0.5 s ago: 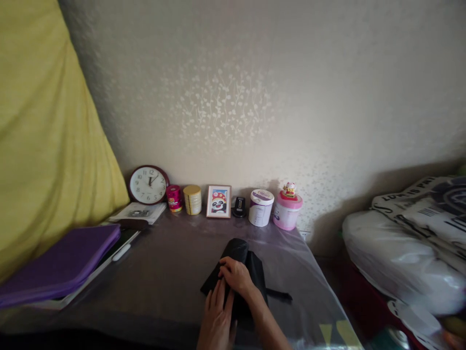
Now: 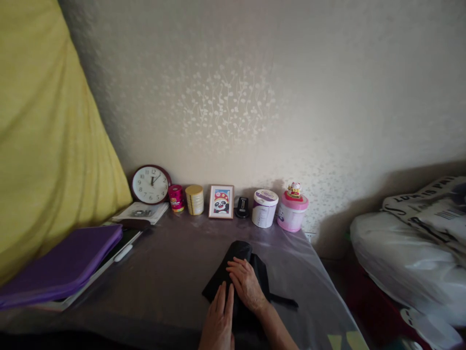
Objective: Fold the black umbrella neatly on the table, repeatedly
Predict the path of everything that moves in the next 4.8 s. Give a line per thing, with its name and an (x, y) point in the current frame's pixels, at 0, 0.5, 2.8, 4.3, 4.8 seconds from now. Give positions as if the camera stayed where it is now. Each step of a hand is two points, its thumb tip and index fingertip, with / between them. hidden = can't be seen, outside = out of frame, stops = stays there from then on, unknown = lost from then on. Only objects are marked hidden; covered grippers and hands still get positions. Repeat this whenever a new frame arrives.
black folding umbrella: (237, 278) (236, 280) (238, 283) (240, 287) (237, 287)
right hand: (232, 274)/(225, 270) (236, 246)/(231, 245) (250, 332)/(242, 312) (224, 262)/(226, 251) (218, 266)/(218, 261)

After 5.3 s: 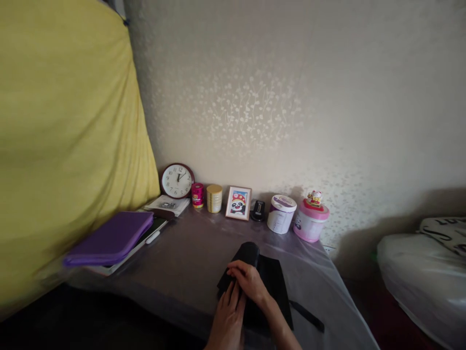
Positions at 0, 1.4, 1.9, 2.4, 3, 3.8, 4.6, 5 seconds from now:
left hand: (236, 329)/(245, 289) (234, 324)/(248, 288) (234, 336)/(247, 286) (235, 340)/(248, 287) (234, 337)/(248, 287) (235, 336)/(239, 294) (237, 327)/(246, 295) (232, 331)/(244, 295)
right hand: (235, 269)/(227, 268) (276, 259)/(274, 257) (285, 290)/(284, 287) (281, 301)/(282, 298) (283, 303)/(282, 302) (243, 268)/(244, 258) (231, 275)/(225, 277) (240, 278)/(233, 276)

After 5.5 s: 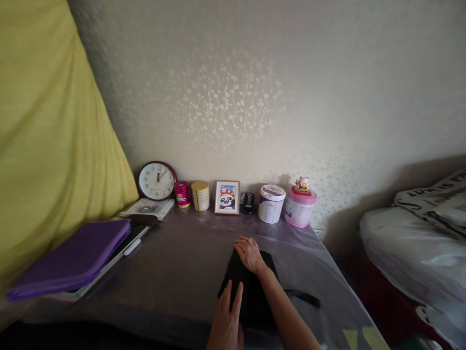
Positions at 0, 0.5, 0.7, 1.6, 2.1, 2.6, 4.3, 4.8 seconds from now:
black folding umbrella: (245, 283) (248, 279) (248, 281) (244, 280) (245, 280) (245, 279) (256, 281) (250, 277)
left hand: (231, 332)/(240, 285) (232, 323)/(233, 282) (233, 321)/(233, 281) (230, 322)/(232, 283) (230, 323)/(231, 294) (228, 326)/(235, 291) (237, 319)/(228, 283) (235, 312)/(229, 315)
right hand: (237, 246)/(232, 248) (275, 256)/(273, 252) (279, 271)/(276, 269) unknown

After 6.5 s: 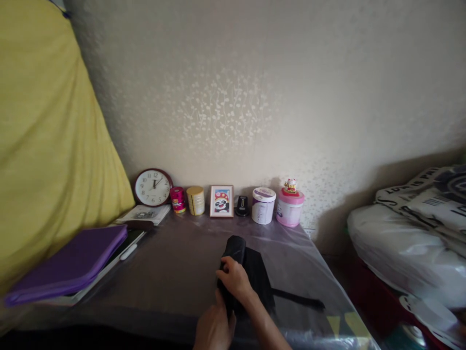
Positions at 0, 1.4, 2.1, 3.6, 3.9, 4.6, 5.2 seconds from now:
left hand: (227, 310)/(221, 293) (224, 324)/(229, 284) (225, 316)/(226, 278) (231, 311)/(229, 280) unknown
right hand: (220, 272)/(219, 262) (228, 250)/(222, 252) (269, 261)/(267, 259) (225, 265)/(224, 261) (221, 269)/(217, 268) (224, 273)/(216, 273) (229, 242)/(225, 242)

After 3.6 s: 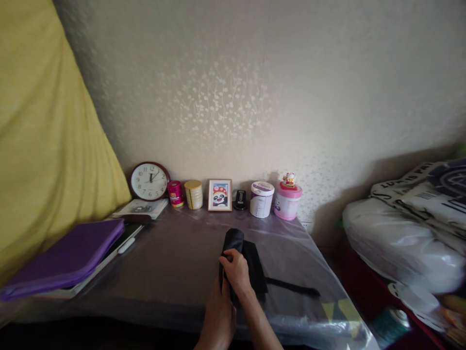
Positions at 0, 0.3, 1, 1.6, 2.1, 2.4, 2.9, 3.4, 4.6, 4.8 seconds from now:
right hand: (224, 257)/(223, 253) (220, 261)/(216, 260) (223, 265)/(216, 264) (228, 235)/(224, 235) (263, 247)/(258, 248) (257, 257)/(256, 256) (235, 260)/(235, 250) (219, 266)/(216, 260) (224, 244)/(218, 242) (228, 235)/(224, 231)

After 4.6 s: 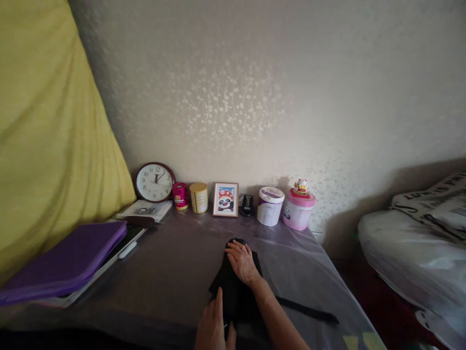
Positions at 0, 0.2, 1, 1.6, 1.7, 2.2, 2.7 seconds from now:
right hand: (229, 255)/(223, 252) (234, 244)/(230, 240) (258, 282)/(257, 274) (252, 279)/(253, 269) (247, 278)/(247, 266) (229, 278)/(227, 267) (229, 291)/(222, 275)

